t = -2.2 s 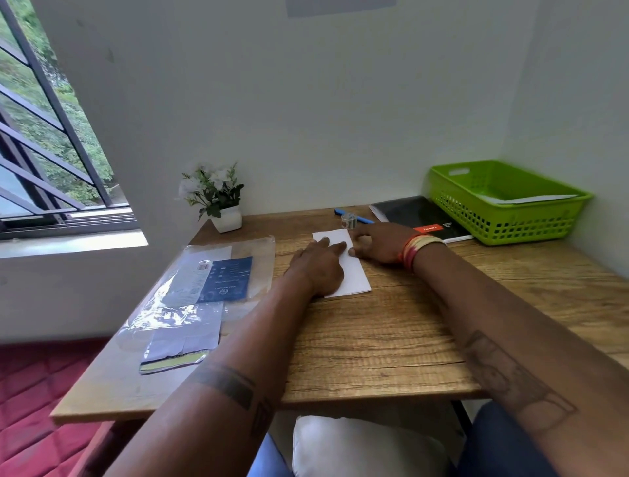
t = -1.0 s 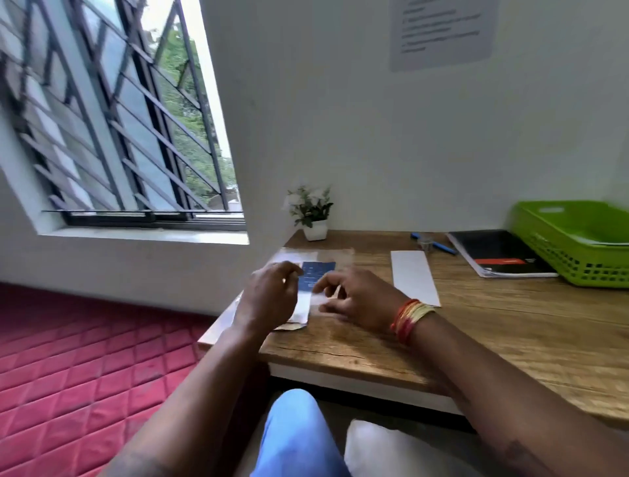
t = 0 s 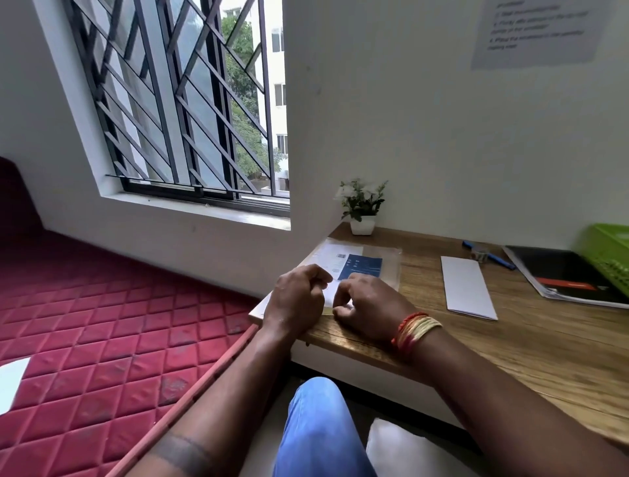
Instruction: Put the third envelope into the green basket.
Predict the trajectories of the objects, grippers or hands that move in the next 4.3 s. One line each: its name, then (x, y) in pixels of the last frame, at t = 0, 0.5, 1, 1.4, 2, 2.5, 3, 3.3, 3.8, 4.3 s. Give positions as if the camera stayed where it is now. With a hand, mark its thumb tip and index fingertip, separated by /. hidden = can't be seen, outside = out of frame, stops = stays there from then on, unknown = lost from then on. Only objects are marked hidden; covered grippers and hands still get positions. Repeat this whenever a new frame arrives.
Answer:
folded white document paper: (467, 287) (467, 287) (467, 287) (467, 287) (467, 287) (483, 286) (478, 281) (480, 280) (500, 265) (522, 237)
white envelope with yellow flap strip: (329, 288) (332, 251) (331, 251) (360, 235) (385, 256) (392, 256) stops
left hand: (313, 285)/(332, 279) (354, 255)/(317, 213) (347, 184)/(354, 197) (404, 208)/(392, 196) (431, 264)/(452, 249) (464, 279)/(462, 265) (467, 280)/(462, 263) stops
right hand: (333, 308)/(335, 307) (342, 243)/(338, 244) (363, 179)/(367, 150) (411, 206)/(413, 206) (477, 251)/(468, 253) (464, 258)/(466, 252) (490, 253)/(482, 245) (476, 270)/(470, 264) (481, 274)/(474, 264) (514, 249)/(503, 244)

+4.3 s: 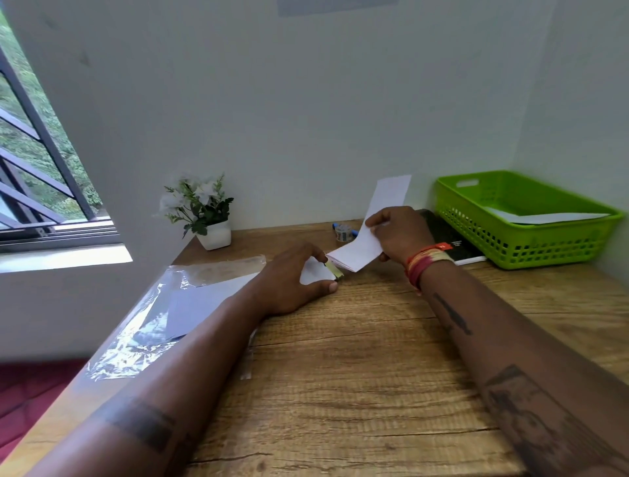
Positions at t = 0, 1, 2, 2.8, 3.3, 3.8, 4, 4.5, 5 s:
folded white document paper: (371, 226) (365, 240) (348, 251) (355, 253) (345, 263) hidden hidden hidden hidden
white envelope with yellow flap strip: (238, 289) (245, 290) (240, 289) (243, 286) (244, 285) (249, 285) stops
left hand: (337, 283)/(327, 258) (348, 290)/(335, 260) (344, 285)/(321, 250) (346, 283)/(323, 243) (347, 281)/(326, 240) (353, 284)/(332, 241) (353, 285)/(333, 242) (337, 273)/(332, 260) (336, 274)/(329, 255)
right hand: (376, 227)/(366, 224) (368, 233)/(367, 226) (357, 251)/(353, 246) (373, 244)/(373, 236) (348, 254)/(350, 250) (348, 252)/(360, 234) (335, 254)/(335, 257) (353, 256)/(357, 257) (352, 266)/(352, 269)

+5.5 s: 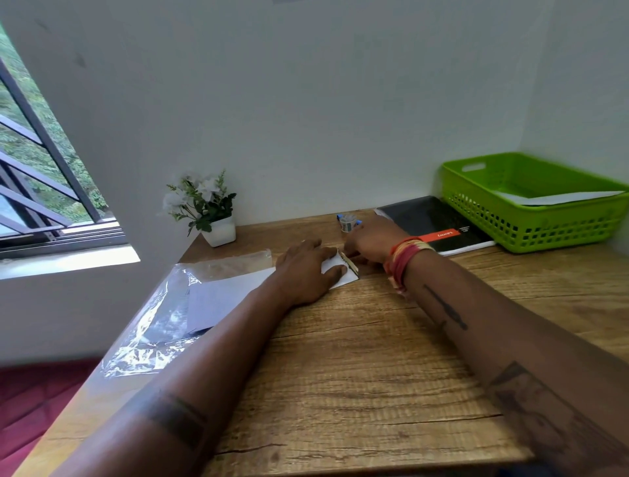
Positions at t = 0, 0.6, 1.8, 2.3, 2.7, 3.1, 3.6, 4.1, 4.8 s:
white envelope with yellow flap strip: (259, 281) (258, 283) (261, 284) (264, 287) (271, 278) (299, 222) (431, 211) (380, 296) (375, 292)
left hand: (344, 267)/(335, 247) (324, 262)/(339, 246) (342, 250)/(330, 250) (340, 248)/(331, 248) (342, 228)/(336, 231) (377, 170)/(372, 180) (326, 212)/(333, 214) (286, 285)/(280, 274) (354, 296)/(335, 269)
right hand: (349, 248)/(352, 249) (341, 251)/(340, 241) (344, 273)/(361, 268) (345, 270)/(358, 264) (350, 251)/(355, 255) (380, 174)/(382, 188) (365, 251)/(355, 194) (332, 328)/(339, 279) (391, 301)/(402, 267)

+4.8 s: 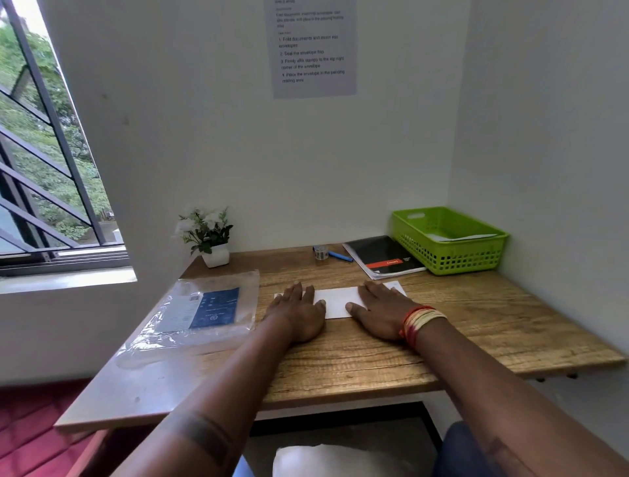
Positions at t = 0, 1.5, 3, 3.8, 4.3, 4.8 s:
small clear tape roll: (320, 253) (324, 247) (326, 239) (319, 242) (323, 258) (323, 258)
left hand: (323, 300)/(310, 283) (326, 246)/(324, 250) (329, 246)/(331, 242) (320, 250)/(320, 246) (320, 237)/(323, 238) (320, 238)/(322, 240)
right hand: (348, 303)/(359, 283) (337, 244)/(337, 244) (334, 239)/(336, 241) (342, 236)/(338, 240) (337, 242)/(336, 248) (330, 234)/(333, 244)

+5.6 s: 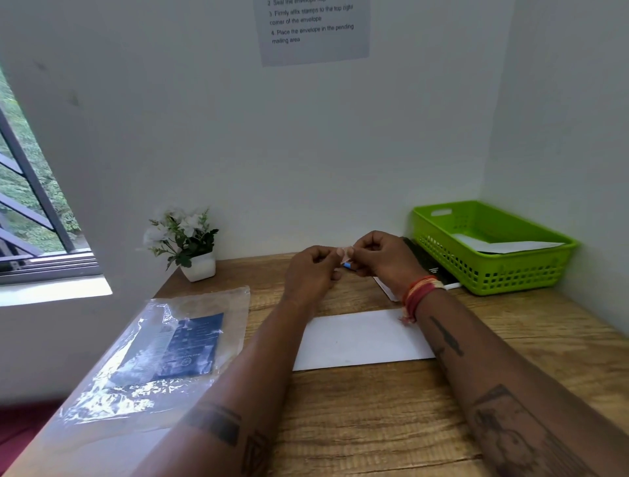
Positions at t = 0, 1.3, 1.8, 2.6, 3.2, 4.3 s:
small pink postage stamp: (345, 253) (415, 315) (415, 316) (414, 317) (415, 317) (409, 309)
left hand: (342, 245)/(341, 252) (403, 315)/(403, 310) (402, 314)/(404, 311) (404, 314)/(417, 307) (403, 312)/(410, 302) (386, 303)/(379, 304)
right hand: (347, 250)/(354, 251) (413, 311)/(414, 297) (412, 315)/(412, 299) (410, 317)/(414, 295) (415, 322)/(419, 294) (402, 296)/(405, 302)

